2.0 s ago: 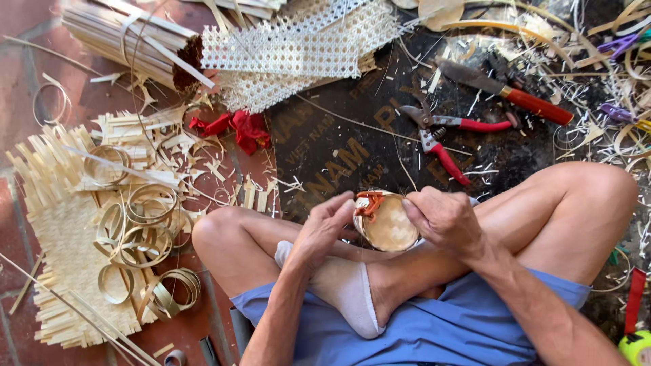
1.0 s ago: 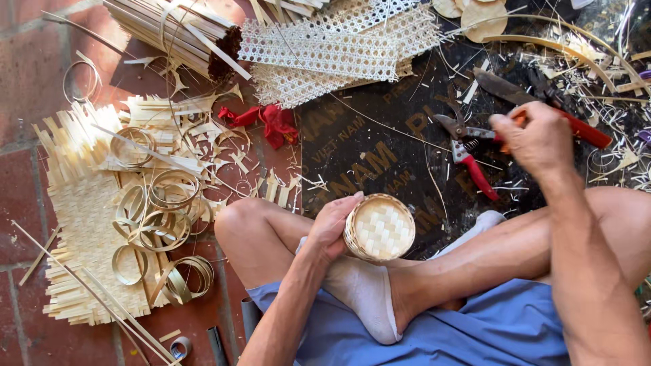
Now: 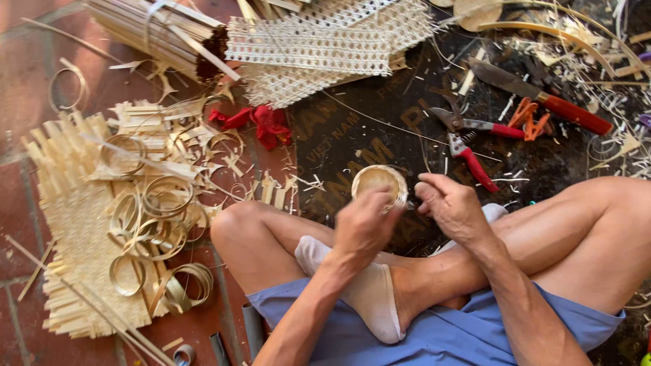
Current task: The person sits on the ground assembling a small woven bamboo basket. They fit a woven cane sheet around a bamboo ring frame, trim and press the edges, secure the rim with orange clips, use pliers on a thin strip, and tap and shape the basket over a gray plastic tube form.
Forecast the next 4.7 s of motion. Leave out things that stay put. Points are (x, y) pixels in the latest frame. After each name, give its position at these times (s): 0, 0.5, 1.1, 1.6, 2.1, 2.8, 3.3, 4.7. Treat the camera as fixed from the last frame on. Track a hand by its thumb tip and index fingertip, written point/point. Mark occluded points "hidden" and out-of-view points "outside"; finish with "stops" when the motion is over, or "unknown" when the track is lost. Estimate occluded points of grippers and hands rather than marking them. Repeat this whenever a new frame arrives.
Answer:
small woven bamboo basket: (379, 189) (375, 175) (379, 170) (383, 177) (402, 184) (403, 197) (405, 195) (402, 189)
left hand: (391, 199)/(387, 198) (361, 188)/(356, 172) (366, 188)/(363, 171) (372, 188)/(361, 169) (382, 199)/(382, 182) (382, 195)/(381, 183) (376, 194)/(373, 181) (396, 169)/(390, 171)
right hand: (418, 192)/(418, 179) (369, 215)/(369, 185) (364, 201)/(369, 166) (392, 213)/(385, 191) (404, 215)/(400, 201) (438, 181)/(443, 172) (426, 195)/(427, 180) (412, 163)/(416, 165)

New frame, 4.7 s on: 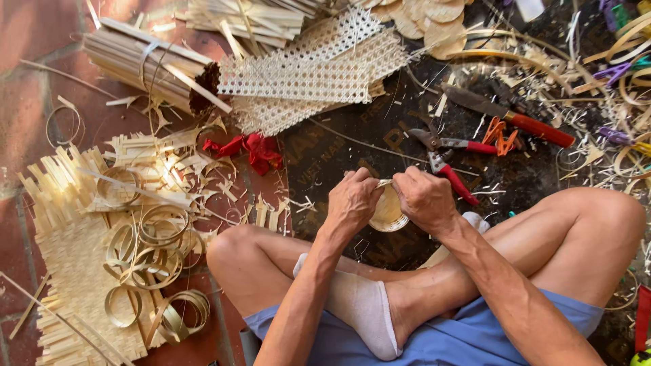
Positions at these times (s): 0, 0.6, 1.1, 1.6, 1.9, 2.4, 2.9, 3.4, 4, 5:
small woven bamboo basket: (388, 207) (383, 194) (383, 194) (383, 194) (383, 194) (383, 194) (395, 224) (405, 226) (410, 231) (426, 244)
gray plastic tube with red tape: (250, 348) (250, 348) (250, 348) outside (331, 301) (537, 216) (506, 256) (440, 244) (420, 233) (465, 260)
left hand: (382, 188)/(376, 190) (369, 199)/(354, 175) (200, 271)/(196, 273) (246, 345)/(239, 337) (351, 296)/(324, 278) (388, 212)/(376, 196) (402, 262)/(379, 200) (405, 271)/(390, 215) (403, 269)/(390, 215) (415, 286)/(416, 226)
right hand: (395, 182)/(399, 184) (465, 122)/(466, 117) unknown

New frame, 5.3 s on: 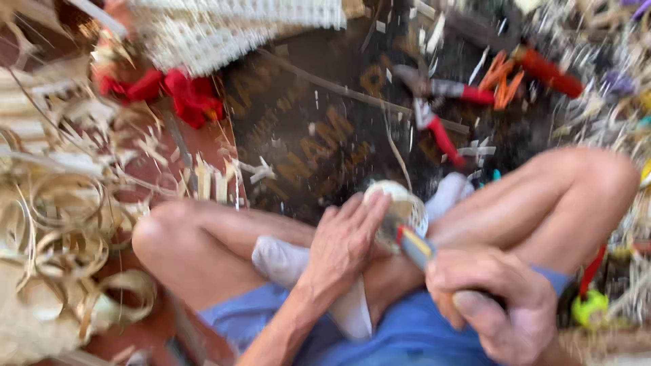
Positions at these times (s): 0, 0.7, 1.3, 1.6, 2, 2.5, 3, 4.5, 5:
small woven bamboo basket: (396, 212) (388, 222) (382, 229) (381, 230) (383, 230) (383, 228) stops
gray plastic tube with red tape: (427, 256) (460, 288) (414, 271) (426, 290) (416, 281) (436, 292) (423, 270) (433, 283) (430, 292)
left hand: (371, 244)/(387, 199) (385, 205)/(388, 192) (365, 222)/(368, 209) (364, 223)/(369, 209) (369, 214)/(376, 200) (362, 229)/(364, 213) (365, 227)/(369, 207) (371, 228)/(379, 210) (372, 225)/(375, 200)
right hand: (468, 302)/(444, 280) outside/(545, 338) (482, 306)/(461, 275) (489, 324)/(467, 301) (500, 313)/(473, 283) outside/(469, 358) (465, 306)/(443, 282) (478, 324)/(453, 295) (514, 336)/(478, 300)

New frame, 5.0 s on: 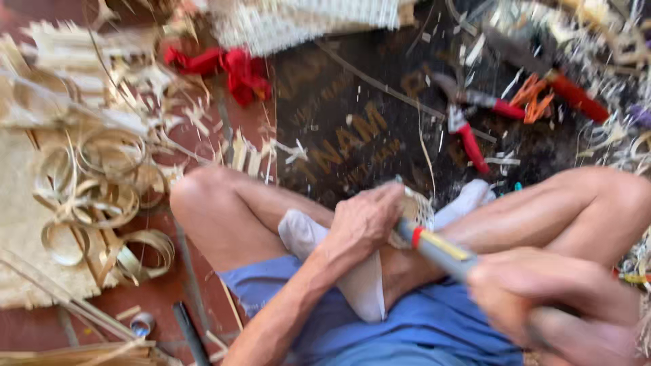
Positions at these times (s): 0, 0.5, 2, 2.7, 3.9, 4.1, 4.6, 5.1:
small woven bamboo basket: (408, 216) (389, 215) (399, 223) (401, 218) (404, 220) (405, 218) stops
gray plastic tube with red tape: (456, 261) (475, 268) (463, 262) (487, 259) (446, 245) (434, 244) (463, 264) (437, 244)
left hand: (392, 215)/(398, 191) (380, 209)/(386, 196) (403, 207)/(407, 200) (401, 211)/(404, 201) (395, 212)/(409, 201) (398, 204)/(412, 194) (396, 209)/(400, 195) (398, 196)/(397, 192)
right hand: (532, 302)/(501, 271) (542, 342)/(546, 358) (474, 322)/(461, 305) (468, 278)/(449, 264) (468, 307)/(464, 300) (467, 281)/(456, 263) (558, 355)/(516, 312) (508, 289)/(477, 268)

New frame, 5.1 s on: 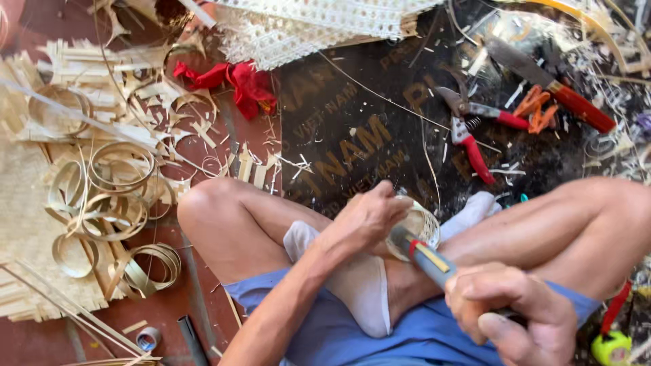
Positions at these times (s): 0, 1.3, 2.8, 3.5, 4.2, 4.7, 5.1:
small woven bamboo basket: (411, 230) (402, 219) (340, 229) (322, 275) (333, 264) (332, 234) (340, 229)
gray plastic tube with red tape: (440, 269) (441, 242) (508, 31) (476, 77) stops
left hand: (402, 212)/(401, 207) (395, 202)/(395, 199) (331, 207)/(352, 193) (276, 242)/(274, 225) (317, 250)/(311, 225) (294, 228)/(307, 209) (269, 240)/(289, 211)
right hand: (516, 315)/(484, 291) (505, 283)/(472, 251) (420, 149)/(420, 126) (332, 242)/(322, 231) (332, 242)/(323, 225) (350, 190)/(324, 188) (358, 186)/(338, 181)

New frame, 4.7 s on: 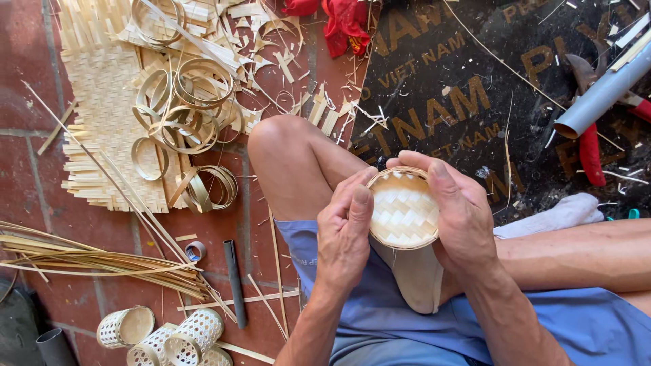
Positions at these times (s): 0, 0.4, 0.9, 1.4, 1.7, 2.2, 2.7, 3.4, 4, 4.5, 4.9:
small woven bamboo basket: (403, 208) (410, 206) (447, 149) (459, 158) (458, 155) (463, 160) (467, 149) (474, 159) (441, 156) (432, 152) (438, 150)
gray plastic tube with red tape: (615, 83) (615, 83) (615, 83) (615, 83) (615, 83) (615, 83) (615, 83) outside outside outside outside
left hand: (363, 192)/(376, 177) (336, 198)/(358, 174) (415, 136)/(417, 123) (425, 150)/(428, 136) (428, 153)/(430, 140) (432, 154)/(432, 145) (435, 142)/(436, 134) (489, 221)/(482, 194) (456, 186)/(453, 180) (446, 181)/(448, 179) (454, 177)/(456, 175)
right hand: (435, 167)/(402, 159) (442, 165)/(418, 154) (516, 147)/(508, 134) (438, 232)/(446, 179) (437, 205)/(434, 168) (437, 214)/(446, 195) (416, 199)/(440, 179) (589, 126)/(585, 81) (632, 240)/outside outside outside

